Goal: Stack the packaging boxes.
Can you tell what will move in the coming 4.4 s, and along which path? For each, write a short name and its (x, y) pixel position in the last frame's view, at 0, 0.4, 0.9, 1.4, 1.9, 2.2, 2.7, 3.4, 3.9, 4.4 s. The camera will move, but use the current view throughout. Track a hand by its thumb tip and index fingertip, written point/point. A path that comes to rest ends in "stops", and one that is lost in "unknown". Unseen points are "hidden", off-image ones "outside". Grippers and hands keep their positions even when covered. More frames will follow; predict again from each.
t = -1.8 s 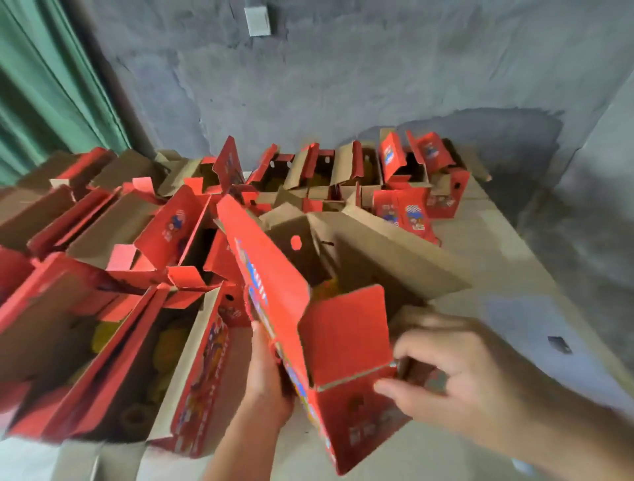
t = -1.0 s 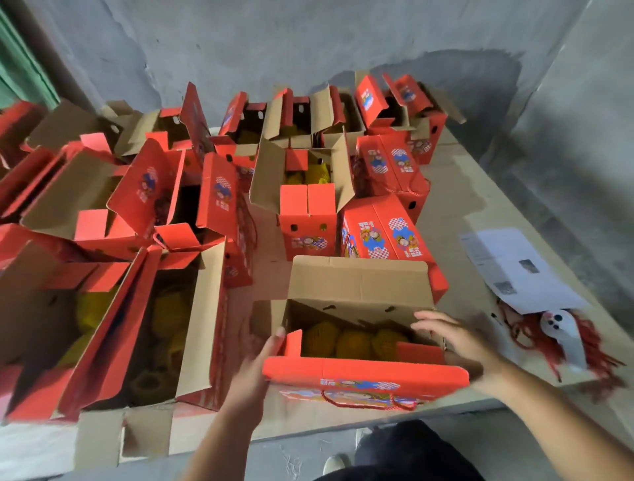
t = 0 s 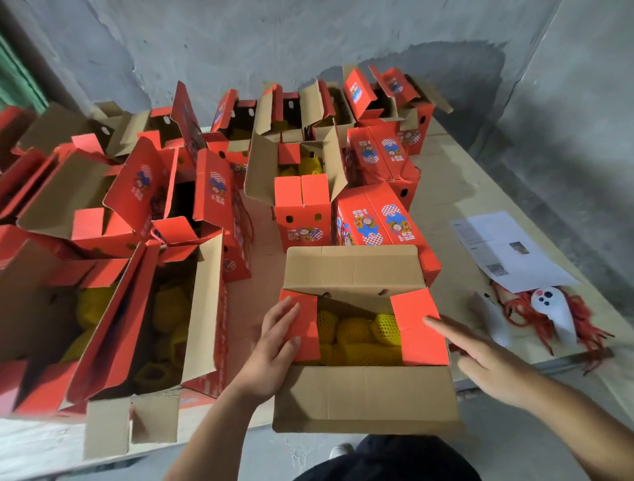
left hand: (297, 334)/(300, 305) (269, 308)/(299, 304) (316, 331)/(322, 321) (318, 346)/(293, 335) (338, 315)/(320, 276) (341, 322)/(317, 274) (345, 332)/(318, 295) (335, 303)/(333, 284) (342, 310)/(328, 284) (349, 333)/(331, 310)
right hand: (458, 358)/(425, 322) (435, 323)/(418, 322) (414, 326)/(432, 280) (403, 299)/(404, 306) (394, 321)/(396, 277) (386, 326)/(394, 275) (368, 377)/(384, 316) (369, 368)/(394, 317) (369, 371)/(397, 327) (379, 378)/(389, 306)

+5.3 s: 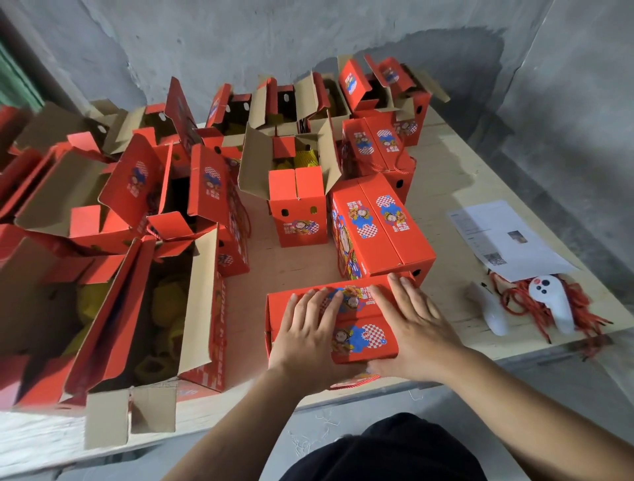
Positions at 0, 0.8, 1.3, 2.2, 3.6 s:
red fruit gift box: (345, 327) (343, 327) (337, 339) (321, 338) (322, 287)
left hand: (370, 364)/(338, 290) (298, 308)/(287, 316) (278, 315)/(255, 317) (319, 266)/(312, 300) (336, 324)/(305, 303)
right hand: (364, 364)/(378, 282) (380, 307)/(403, 267) (379, 330)/(401, 316) (290, 300)/(268, 303) (339, 326)/(367, 274)

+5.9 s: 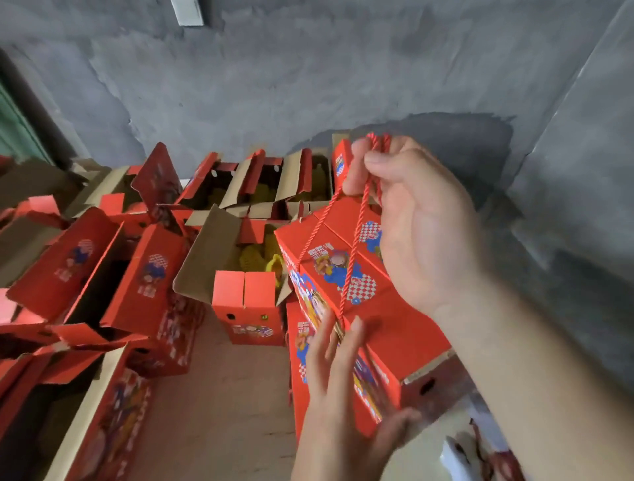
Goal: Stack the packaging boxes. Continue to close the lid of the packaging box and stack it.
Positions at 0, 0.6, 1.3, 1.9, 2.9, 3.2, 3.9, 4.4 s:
red fruit gift box: (362, 303) (370, 197) (366, 203) stops
red fruit gift box: (302, 367) (340, 334) (354, 360) (457, 297) (419, 270) stops
red fruit gift box: (243, 283) (243, 283) (243, 283) (243, 283) (243, 283) (252, 275) (244, 293) (265, 337)
left hand: (431, 419)/(368, 317) (351, 326)/(321, 300) (360, 364)/(316, 328) (460, 304)/(435, 259) (325, 305)/(332, 290) (263, 313)/(245, 284) (231, 358)/(242, 330) (267, 453)/(280, 398)
right hand: (341, 158)/(341, 173) (361, 197)/(373, 177) (370, 336)/(406, 301) (467, 298)/(481, 275) (392, 317)/(411, 278) (270, 332)/(280, 283) (279, 356)/(265, 328) (308, 398)/(296, 374)

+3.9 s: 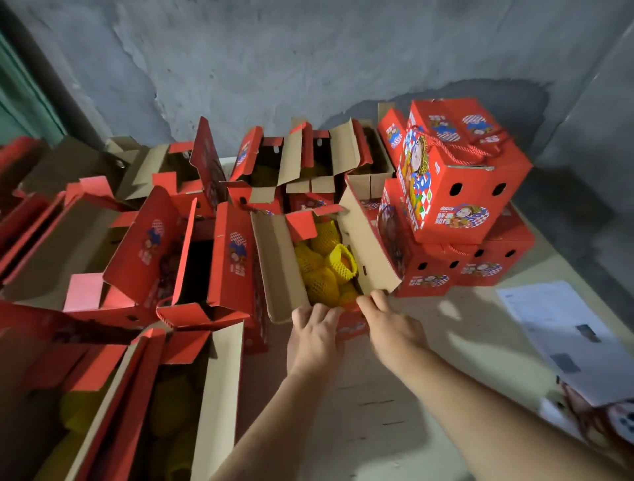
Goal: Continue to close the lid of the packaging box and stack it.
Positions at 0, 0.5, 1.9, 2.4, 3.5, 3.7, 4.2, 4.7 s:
red fruit gift box: (322, 270) (353, 310) (404, 369) (408, 371) (409, 375) (406, 373) (407, 375) (413, 377)
left hand: (336, 334)/(341, 306) (401, 423)/(402, 370) (394, 394)/(360, 351) (420, 426)/(386, 351) (404, 366)/(378, 315) (402, 371)/(379, 313) (428, 420)/(390, 347) (416, 373)/(389, 324)
right hand: (381, 330)/(362, 303) (424, 370)/(406, 346) (496, 396)/(503, 349) (480, 350)/(510, 315) (458, 371)/(456, 318) (447, 369)/(460, 315) (445, 421)/(463, 348) (472, 398)/(470, 383)

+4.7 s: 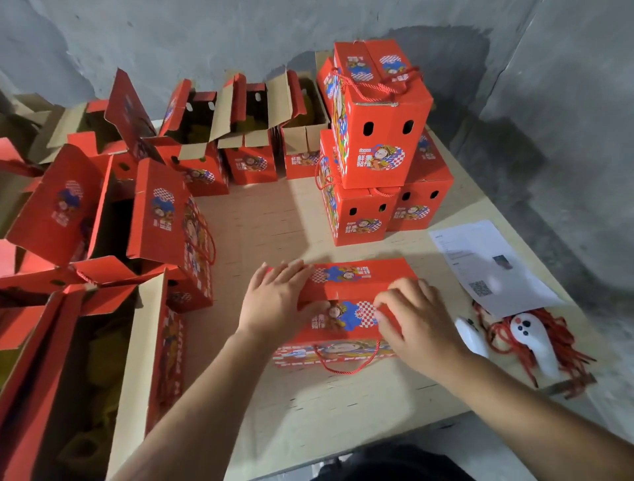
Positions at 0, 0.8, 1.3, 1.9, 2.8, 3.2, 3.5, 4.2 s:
red fruit gift box: (344, 312) (355, 311) (367, 322) (366, 316) (369, 297) (385, 292) (412, 279) (349, 316)
left hand: (330, 300)/(311, 263) (338, 285)/(314, 262) (352, 293)/(327, 270) (356, 306)/(326, 271) (320, 290)/(329, 296) (398, 261)/(398, 253) (287, 277)/(296, 277) (283, 312)/(288, 316)
right hand: (374, 314)/(376, 302) (354, 342)/(366, 295) (373, 347)/(379, 298) (365, 336)/(361, 273) (367, 309)/(376, 269) (342, 306)/(331, 297) (387, 189)/(391, 207) (347, 252)/(340, 267)

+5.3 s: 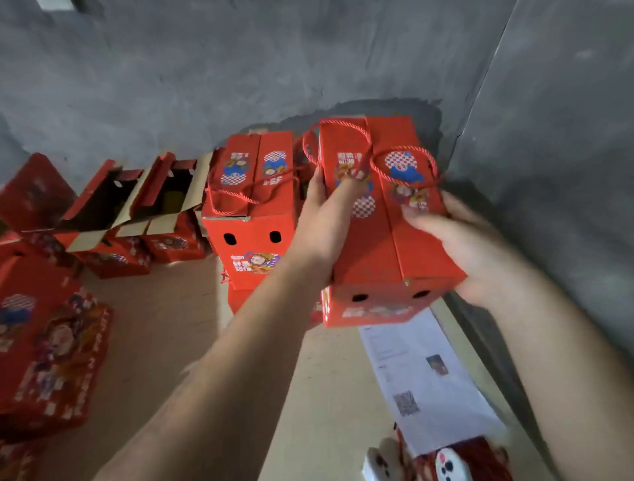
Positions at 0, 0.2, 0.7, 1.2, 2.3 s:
red fruit gift box: (381, 218) (337, 204) (338, 198) (348, 206) (348, 206)
red fruit gift box: (18, 463) (18, 463) (18, 463) (18, 463) outside
red fruit gift box: (45, 342) (45, 342) (45, 342) (45, 342) (9, 342)
left hand: (368, 183)/(362, 166) (357, 194)/(336, 176) (352, 263)/(344, 235) (170, 393)/(184, 366) outside
right hand: (399, 216)/(399, 193) (365, 197)/(352, 190) (348, 245)/(367, 221) (174, 401)/(168, 356) outside

